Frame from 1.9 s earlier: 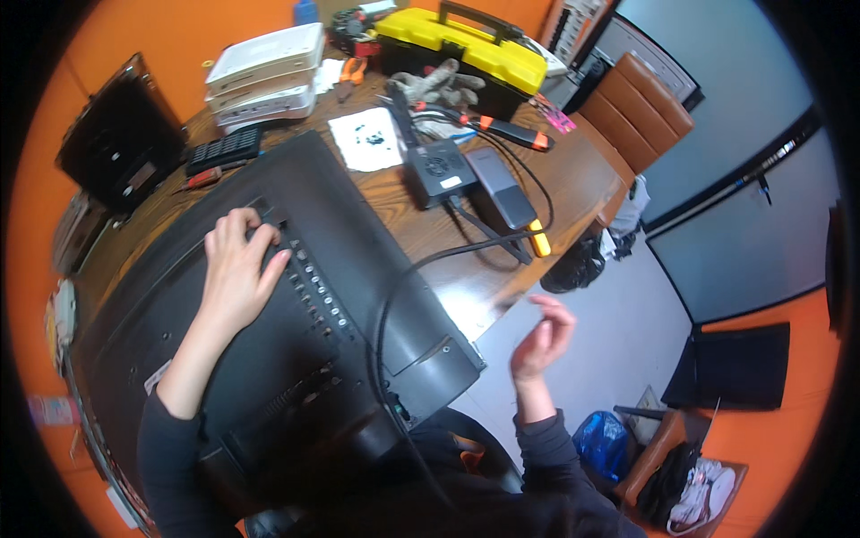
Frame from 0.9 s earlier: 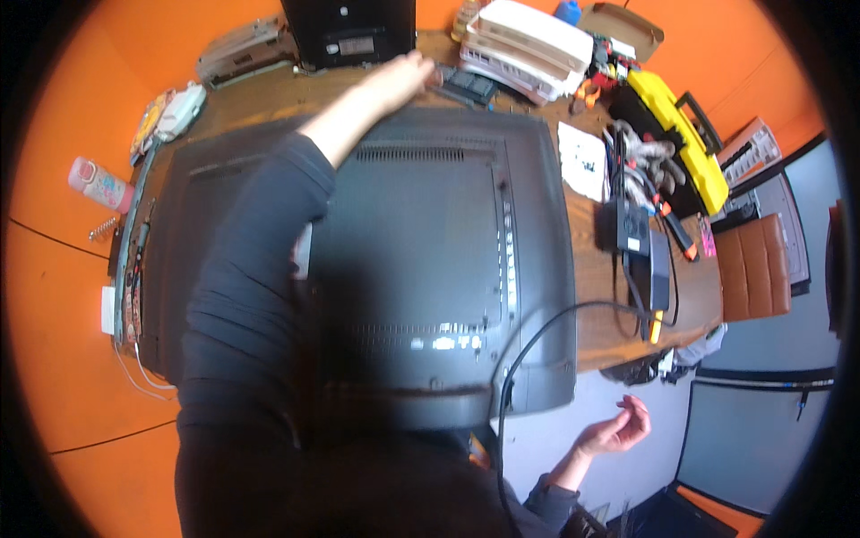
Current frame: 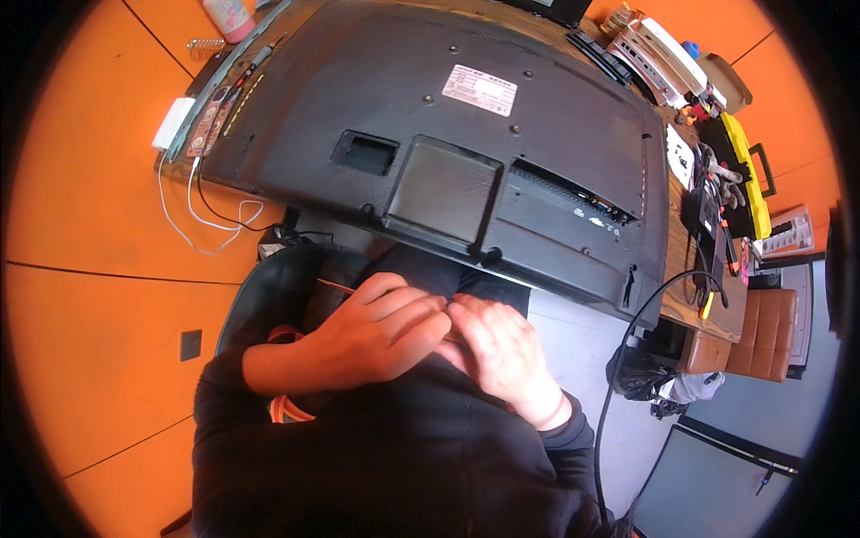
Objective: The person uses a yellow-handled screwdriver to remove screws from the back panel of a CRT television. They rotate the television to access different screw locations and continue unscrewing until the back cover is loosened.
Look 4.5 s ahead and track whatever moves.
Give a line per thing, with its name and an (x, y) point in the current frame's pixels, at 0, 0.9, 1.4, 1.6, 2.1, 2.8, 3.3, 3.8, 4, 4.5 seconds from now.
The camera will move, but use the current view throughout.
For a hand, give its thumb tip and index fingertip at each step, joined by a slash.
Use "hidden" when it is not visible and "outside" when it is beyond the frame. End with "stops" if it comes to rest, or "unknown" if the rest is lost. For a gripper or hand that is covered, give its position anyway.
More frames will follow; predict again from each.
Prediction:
red-handled screwdriver: (344, 288) (466, 290) (459, 300) (446, 320) (681, 262) (681, 262) (681, 262) (681, 262) (681, 262) hidden
yellow-handled screwdriver: (707, 303) (707, 303) (707, 303) (707, 303) (707, 303) (704, 301) (694, 400) (501, 368) (531, 302) (523, 256)
left hand: (427, 338)/(441, 312) (332, 245)/(320, 219) (367, 253)/(364, 235) (398, 311)/(411, 272) (421, 304)/(438, 288) (450, 293)/(448, 288) (449, 313)/(452, 309) (448, 271)/(464, 268) (465, 280)/(485, 267) (473, 259)/(488, 263)
right hand: (443, 337)/(448, 304) (489, 328)/(493, 290) (470, 331)/(482, 300) (458, 351)/(468, 320) (676, 298)/(694, 283) (699, 308)/(703, 312) (693, 422)/(693, 416) (521, 421)/(528, 394) (586, 343)/(576, 315) (545, 208)/(577, 212)

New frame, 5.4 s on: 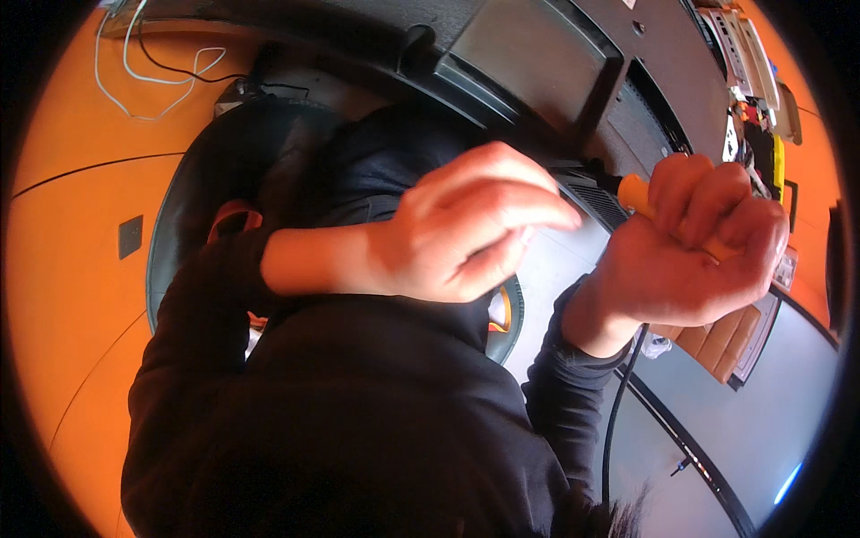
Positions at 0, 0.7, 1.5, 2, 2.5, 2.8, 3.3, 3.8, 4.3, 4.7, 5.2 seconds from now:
yellow-handled screwdriver: (636, 194) (645, 204) (665, 191) (672, 205) (673, 221) (668, 224) (657, 224) (622, 251) (591, 274) (612, 305) (650, 273)
left hand: (528, 222)/(555, 215) (491, 198)/(515, 197) (618, 205)/(653, 169) (628, 218)/(652, 180) (619, 227)/(660, 186) (611, 224)/(651, 193) (607, 226)/(642, 190) (510, 207)/(521, 191) (530, 167)/(552, 190) (527, 165)/(549, 185) (521, 180)/(535, 192)
right hand: (775, 222)/(719, 233) (676, 241)/(683, 231) (682, 201)/(766, 165) (696, 203)/(784, 211) (697, 227)/(781, 265) (713, 270)/(770, 284) (671, 257)/(777, 279) (568, 292)/(670, 383) (514, 319)/(560, 396) (545, 336)/(601, 428) (596, 284)/(691, 359)

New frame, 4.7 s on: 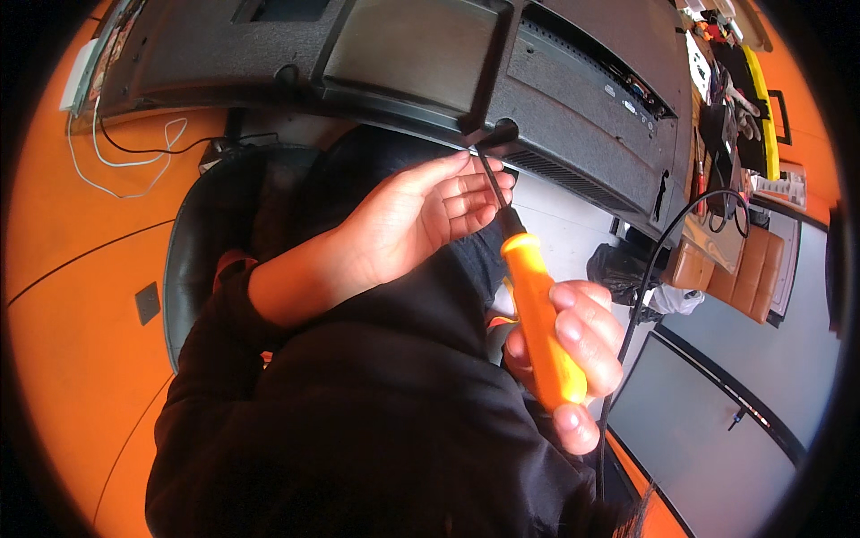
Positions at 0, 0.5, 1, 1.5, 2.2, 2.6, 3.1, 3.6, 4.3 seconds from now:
yellow-handled screwdriver: (529, 278) (559, 228) (578, 136) (576, 113) (559, 76) (572, 106) (572, 190) (565, 185) (572, 223)
left hand: (460, 152)/(494, 165) (462, 169)/(484, 175) (431, 170)/(442, 163) (398, 245)/(402, 235) (407, 193)/(404, 191) (429, 184)/(443, 175) (457, 201)/(472, 193) (451, 197)/(465, 194) (442, 174)/(467, 170)
right hand: (489, 324)/(560, 421) (529, 257)/(658, 325) (638, 158)/(717, 133) (673, 113)/(734, 80) (625, 72)/(707, 41) (628, 86)/(726, 63) (609, 226)/(707, 226) (591, 224)/(708, 242) (577, 271)/(705, 331)

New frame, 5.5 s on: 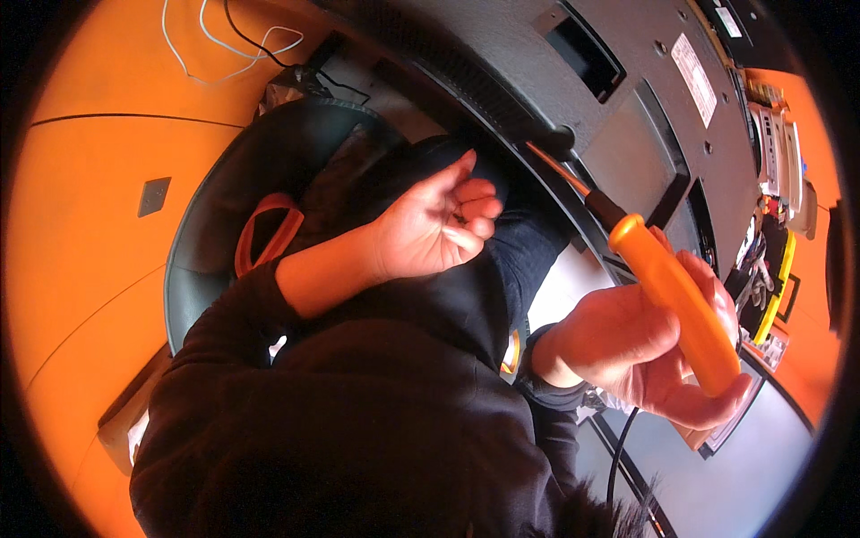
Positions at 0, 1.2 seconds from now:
yellow-handled screwdriver: (648, 260) (636, 149)
left hand: (460, 152)/(473, 183) (469, 160)/(497, 195)
right hand: (674, 322)/(754, 391) (690, 133)/(760, 105)

